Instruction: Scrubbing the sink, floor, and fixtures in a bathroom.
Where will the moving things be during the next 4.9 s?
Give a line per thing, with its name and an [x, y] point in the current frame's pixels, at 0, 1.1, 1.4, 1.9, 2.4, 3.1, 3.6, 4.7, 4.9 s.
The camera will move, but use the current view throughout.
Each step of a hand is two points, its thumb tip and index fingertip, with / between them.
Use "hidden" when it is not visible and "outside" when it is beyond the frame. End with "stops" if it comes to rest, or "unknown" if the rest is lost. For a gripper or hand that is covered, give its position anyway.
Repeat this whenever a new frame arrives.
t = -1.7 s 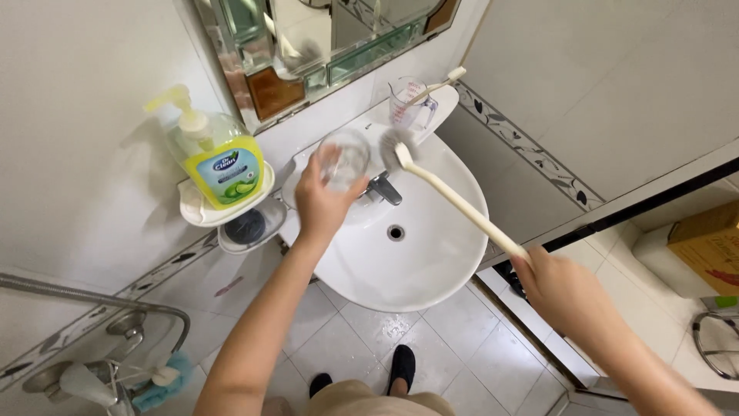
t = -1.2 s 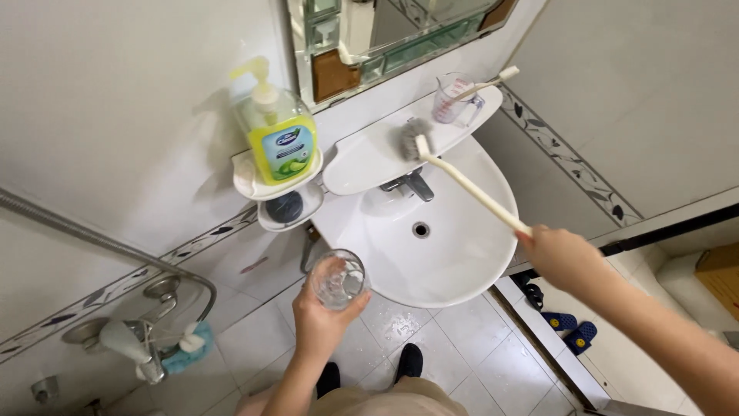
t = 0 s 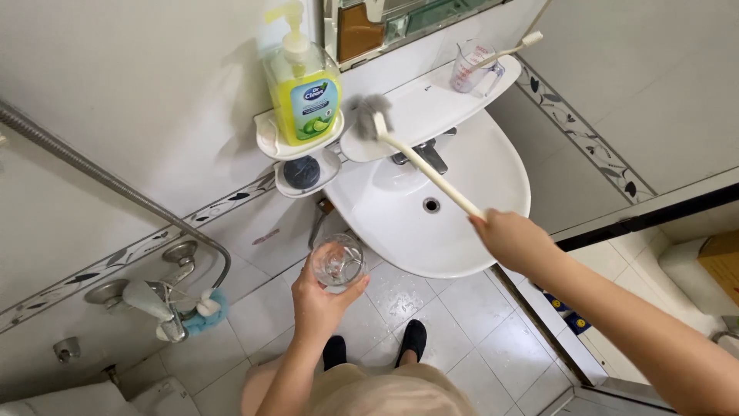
long-handled cream scrub brush: [427, 170] [417, 163] [441, 166] [463, 140] [470, 119] [507, 141] [583, 207] [499, 122] [508, 108]
clear drinking glass: [337, 262] [329, 268] [331, 268] [351, 246] [403, 95] [389, 73] [411, 86] stops
clear plastic measuring cup with toothbrush: [472, 68] [472, 68] [472, 68] [472, 68] [472, 68] [472, 68] [472, 68] [469, 145] [447, 158]
left hand: [366, 277]/[335, 246] [359, 283]/[328, 253] [361, 281]/[330, 252] [376, 265]/[348, 232] [420, 126]/[392, 92] [408, 98]/[374, 73] [503, 100]/[487, 91] [481, 187]/[478, 189] [462, 198]/[458, 204]
right hand: [471, 218]/[493, 237] [464, 212]/[492, 223] [488, 215]/[519, 226] [500, 187]/[524, 203] [497, 165]/[513, 185] [546, 186]/[567, 206] [624, 263]/[641, 288] [538, 156]/[553, 180] [529, 151]/[541, 176]

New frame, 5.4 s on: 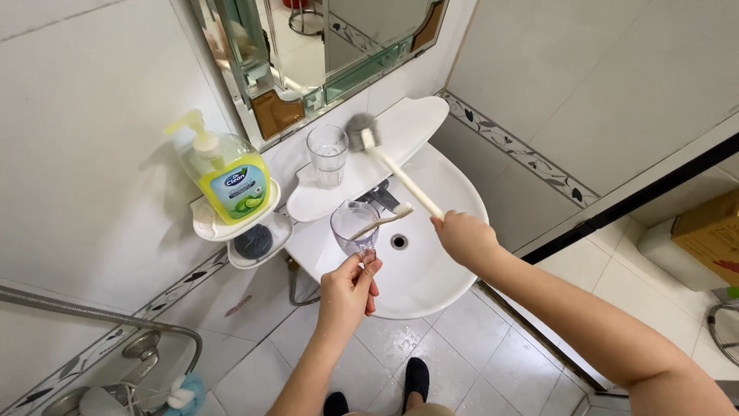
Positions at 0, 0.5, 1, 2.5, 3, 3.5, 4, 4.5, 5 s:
long-handled cream scrub brush: [403, 177] [418, 167] [409, 171] [494, 217] [432, 253] [431, 306] [402, 311] [328, 362] [237, 364]
clear plastic measuring cup with toothbrush: [356, 228] [363, 229] [362, 224] [372, 124] [363, 127] [363, 127] [363, 127] hidden hidden
left hand: [381, 263]/[382, 267] [385, 266]/[387, 265] [386, 259]/[387, 261] [388, 147]/[386, 153] [384, 180]/[366, 172] outside outside outside outside
right hand: [437, 213]/[456, 228] [441, 212]/[459, 230] [442, 210]/[460, 228] [525, 250]/[537, 278] [468, 277]/[467, 275] [471, 308]/[499, 324] [452, 339]/[477, 356] [371, 386]/[379, 375] [266, 359]/[281, 349]

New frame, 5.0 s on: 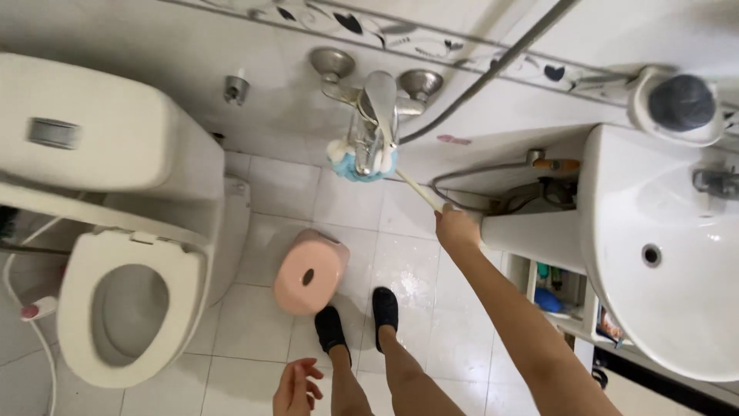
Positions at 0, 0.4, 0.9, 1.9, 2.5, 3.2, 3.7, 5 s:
long-handled cream scrub brush: [416, 188] [423, 181] [442, 183] [422, 187] [416, 240] [402, 186] [377, 185] [427, 191]
left hand: [297, 364]/[313, 362] [350, 317]/[364, 320] [355, 310]/[368, 313] [340, 339]/[351, 342] [335, 317]/[326, 315] [332, 280]/[312, 268] [327, 280]/[313, 274] [330, 281]/[313, 277]
right hand: [443, 212]/[453, 218] [459, 217]/[469, 230] [475, 233]/[480, 238] [449, 216]/[462, 227] [430, 257]/[438, 267] [425, 205]/[439, 209] [403, 205]/[413, 203] [444, 209]/[458, 211]

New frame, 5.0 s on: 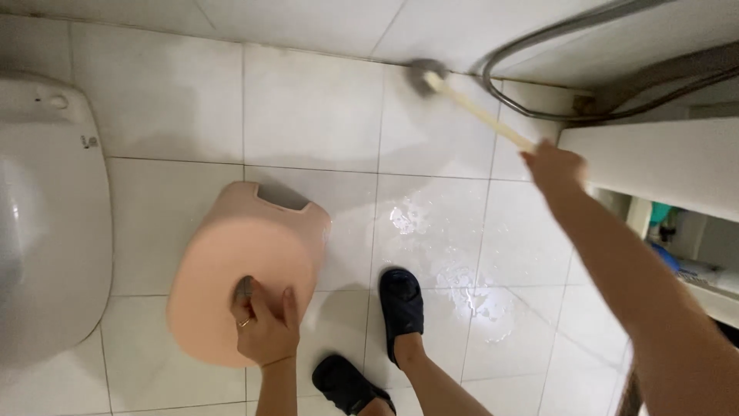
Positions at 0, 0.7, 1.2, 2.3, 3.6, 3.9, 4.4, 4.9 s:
long-handled cream scrub brush: [479, 113] [543, 129] [327, 133] [425, 103] [113, 42] [312, 147] [200, 110] [456, 65]
pink plastic stool: [246, 277] [254, 280] [255, 279] [193, 314] [120, 351] [98, 384] [98, 414] outside
left hand: [288, 288]/[251, 278] [290, 289]/[253, 282] [287, 290]/[252, 285] [284, 293]/[243, 285] [280, 295]/[239, 281] [273, 300]/[233, 286] [262, 314]/[233, 302] [270, 383]/[243, 374]
right hand: [511, 150]/[534, 157] [562, 173]/[583, 187] [362, 187]/[363, 202] [456, 145]/[478, 148] [196, 103]/[235, 115] [375, 177]/[403, 175] [283, 156]/[315, 156] [480, 123]/[498, 146]

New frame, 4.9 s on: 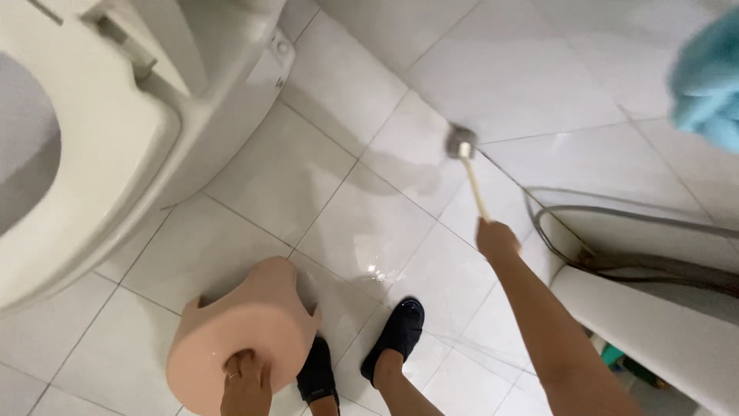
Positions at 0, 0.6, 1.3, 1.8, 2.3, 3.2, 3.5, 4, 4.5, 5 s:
long-handled cream scrub brush: [473, 183] [580, 141] [645, 115] [651, 218] [613, 238] [625, 239] [622, 241] [624, 239] [677, 260] outside
pink plastic stool: [244, 343] [262, 394] stops
left hand: [269, 363]/[249, 348] [355, 312]/[352, 305] unknown
right hand: [480, 218]/[486, 238] [589, 207]/[599, 207] [689, 169]/[679, 171] [705, 296]/[701, 315] [671, 326]/[679, 353] [677, 330]/[672, 353] [670, 332]/[670, 360] [672, 330]/[670, 357] [726, 358]/[714, 378] outside

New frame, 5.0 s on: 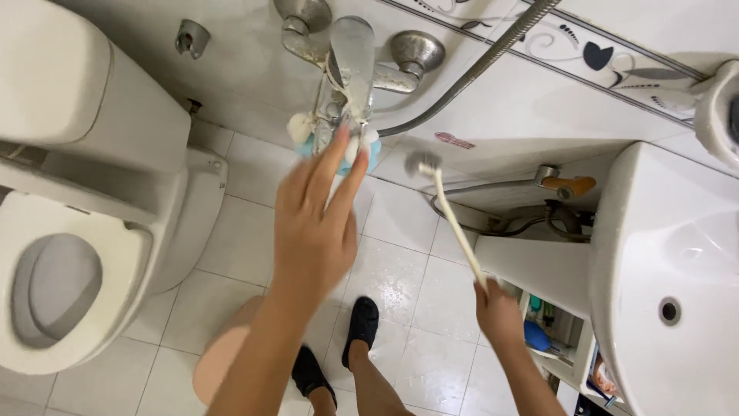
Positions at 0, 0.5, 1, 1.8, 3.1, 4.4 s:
long-handled cream scrub brush: [455, 225] [449, 197] [420, 188] [435, 202] [428, 198] [415, 206]
left hand: [340, 196]/[362, 156] [338, 308]/[342, 278] [348, 311]/[349, 281] [339, 312]/[342, 291] [342, 315]/[347, 297] [363, 314]/[367, 303]
right hand: [474, 283]/[480, 283] [474, 259]/[480, 263] [449, 262]/[450, 264] [463, 264]/[458, 268] [449, 241]/[442, 252] [437, 243]/[427, 254]

